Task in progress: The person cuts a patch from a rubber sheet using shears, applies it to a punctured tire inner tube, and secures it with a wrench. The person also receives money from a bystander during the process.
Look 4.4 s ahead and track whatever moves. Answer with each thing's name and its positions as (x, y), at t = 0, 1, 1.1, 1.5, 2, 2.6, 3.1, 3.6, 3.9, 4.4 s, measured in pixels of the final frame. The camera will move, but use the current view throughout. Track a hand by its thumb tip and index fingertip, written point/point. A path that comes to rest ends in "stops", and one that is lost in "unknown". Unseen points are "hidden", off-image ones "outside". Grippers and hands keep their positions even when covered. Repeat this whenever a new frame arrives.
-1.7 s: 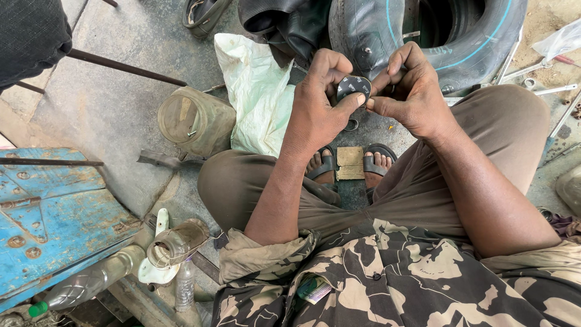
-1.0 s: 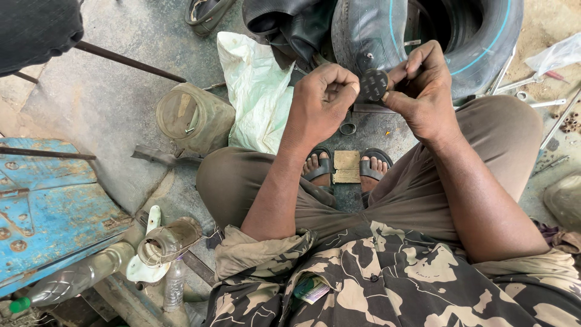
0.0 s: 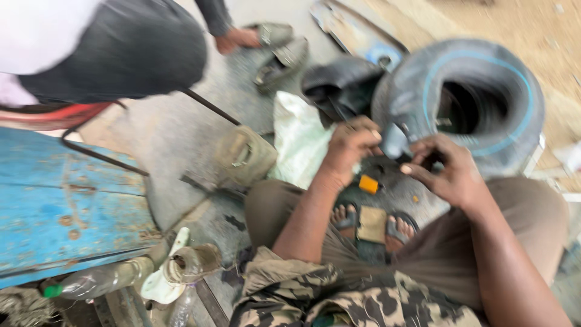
round black rubber patch: (394, 143) (412, 161) (415, 165) (422, 165) (439, 145) (460, 121) (473, 118) (440, 161) (342, 219) (330, 220)
grey inner tube with blue stripe: (461, 104) (461, 104) (461, 104) (461, 104) (461, 104) (436, 104) (449, 109) (359, 191) (290, 242) (262, 251)
left hand: (374, 135)/(377, 136) (396, 152)/(399, 156) (399, 156)/(405, 160) (407, 157)/(412, 162) (377, 130)/(370, 121) (389, 146)/(374, 140) (408, 143)/(404, 117) (346, 209)/(343, 171) (316, 259)/(315, 222) (310, 257)/(309, 216)
right hand: (407, 171)/(416, 153) (432, 172)/(433, 159) (428, 179)/(429, 165) (432, 170)/(435, 159) (460, 136)/(463, 130) (470, 126)/(479, 123) (481, 122)/(486, 120) (440, 168)/(447, 161) (352, 213)/(353, 206) (340, 215)/(341, 209)

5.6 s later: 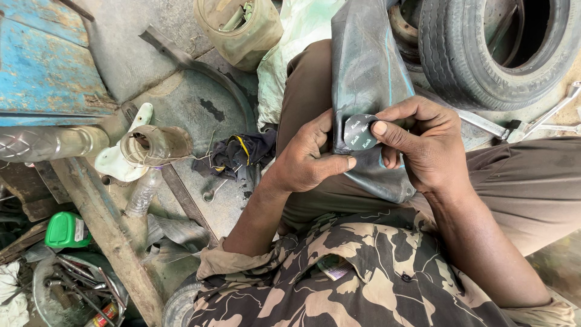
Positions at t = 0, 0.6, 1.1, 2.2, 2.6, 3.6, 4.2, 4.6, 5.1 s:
round black rubber patch: (360, 132) (387, 121) (357, 131) (354, 140) (348, 142) hidden (448, 75) (457, 80) (455, 82)
grey inner tube with blue stripe: (370, 100) (371, 99) (370, 103) (386, 116) (394, 123) outside (531, 10) (538, 18) (529, 22)
left hand: (349, 164)/(362, 120) (350, 164)/(362, 112) (350, 166)/(362, 116) (355, 167)/(365, 112) (349, 168)/(358, 115) (472, 56)/(460, 51) (437, 81)/(421, 88) (449, 59)/(419, 62) (446, 65)/(418, 67)
right hand: (379, 126)/(382, 120) (402, 116)/(403, 113) (377, 126)/(379, 119) (348, 129)/(398, 71) (343, 127)/(386, 84) outside (485, 41)/(506, 28) (450, 78)/(521, 37) (492, 59)/(532, 52)

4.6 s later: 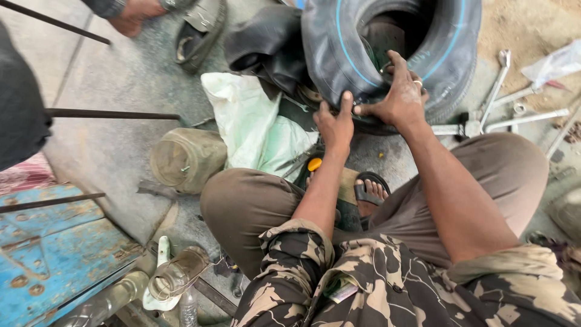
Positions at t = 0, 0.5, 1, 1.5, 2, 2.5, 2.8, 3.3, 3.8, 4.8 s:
round black rubber patch: (365, 107) (366, 108) (362, 109) (369, 105) (358, 106) (364, 112) (387, 119) (424, 129) (431, 128) (431, 128)
grey inner tube with blue stripe: (392, 38) (388, 41) (396, 40) (400, 38) (387, 41) (398, 45) (388, 53) (395, 69) (395, 62) (395, 62)
silver ring wrench: (494, 89) (494, 89) (494, 89) (494, 89) (507, 111) (506, 158) (506, 192) (492, 190) (472, 139) (473, 149)
left hand: (348, 95)/(331, 100) (351, 96)/(334, 101) (359, 114)/(341, 105) (366, 111)/(349, 109) (359, 113)/(318, 99) (375, 98)/(390, 56) (396, 75)/(385, 44) (408, 103)/(422, 90) (417, 138)/(421, 105) (404, 144)/(407, 109)
right hand: (355, 113)/(393, 52) (379, 83)/(408, 61) (561, 171)/(571, 171) (476, 149)/(482, 148) (477, 130)/(489, 134) (445, 224)/(441, 226) (467, 255)/(457, 248) (472, 203)/(458, 199) (444, 156)/(436, 164) (440, 166)/(437, 170)

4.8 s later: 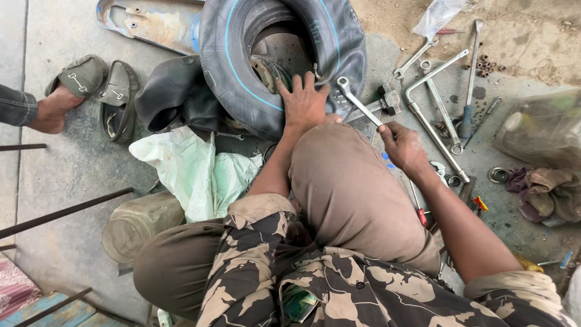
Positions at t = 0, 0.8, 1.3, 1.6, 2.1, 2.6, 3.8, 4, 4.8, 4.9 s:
silver ring wrench: (365, 110) (354, 96) (348, 88) (350, 84) (347, 89) (343, 93) (349, 98) (345, 109) (348, 104) (348, 96)
left hand: (338, 120)/(325, 88) (341, 122)/(329, 89) (339, 125)/(326, 94) (342, 124)/(326, 93) (342, 119)/(323, 86) (343, 119)/(314, 88) stops
right hand: (381, 124)/(385, 129) (428, 107)/(415, 118) (365, 125)/(364, 106) (362, 119)/(362, 97) (364, 117)/(360, 95) (361, 122)/(356, 96) (364, 127)/(358, 105) (360, 129)/(354, 108) (361, 132)/(357, 111) (364, 123)/(358, 105)

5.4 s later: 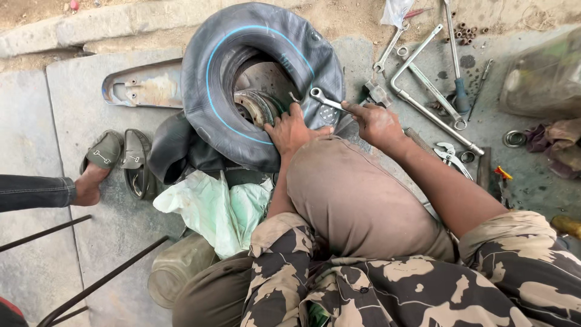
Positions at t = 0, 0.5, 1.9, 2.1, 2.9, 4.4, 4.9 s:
silver ring wrench: (333, 103) (388, 64) hidden hidden (339, 95) (353, 109) (355, 107)
left hand: (332, 132)/(293, 105) (333, 133)/(295, 107) (357, 100)/(345, 82) (350, 98)/(334, 82) (345, 128)/(322, 104) (345, 123)/(322, 98) (346, 123)/(322, 98)
right hand: (356, 117)/(344, 103) (378, 109)/(374, 85) (317, 131)/(313, 113) unknown

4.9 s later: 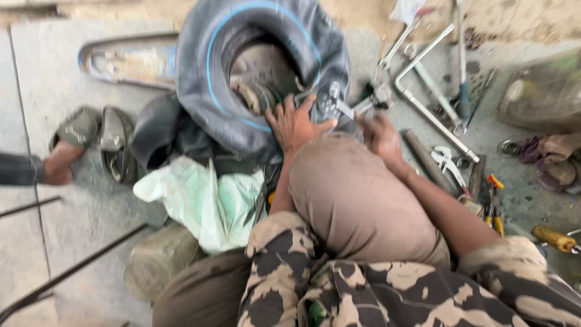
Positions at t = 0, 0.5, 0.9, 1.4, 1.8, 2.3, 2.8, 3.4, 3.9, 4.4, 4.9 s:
round black rubber patch: (327, 105) (327, 105) (327, 105) (327, 105) (327, 105) (327, 105) (327, 105) (327, 105) (352, 113) hidden hidden
grey inner tube with blue stripe: (263, 73) (263, 73) (263, 73) (263, 73) (263, 73) (263, 73) (263, 73) (272, 52) (303, 81) (285, 107) (287, 109)
silver ring wrench: (345, 108) (372, 82) (356, 110) (396, 151) (396, 151) (396, 151) (396, 151) hidden hidden hidden hidden
small red-handled tool: (426, 11) (426, 11) (426, 11) (426, 11) (426, 11) (423, 10) (413, 38) (399, 76) (366, 90) (304, 118) (286, 126)
left hand: (334, 124)/(312, 95) (337, 125)/(316, 97) (336, 123)/(315, 93) (344, 117)/(319, 90) (344, 115)/(321, 92) (339, 111)/(317, 99) (341, 116)/(321, 104) (323, 94)/(305, 78) (323, 96)/(328, 78) (316, 150)/(307, 131) (284, 139)/(278, 133)
right hand: (365, 131)/(357, 117) (378, 120)/(370, 100) (370, 139)/(365, 118) (416, 87)/(419, 84) (413, 8)/outside (429, 16)/(434, 9) outside (400, 68)/(408, 70) (431, 166)/(441, 165) (301, 92)/(301, 88) (286, 117)/(283, 107)

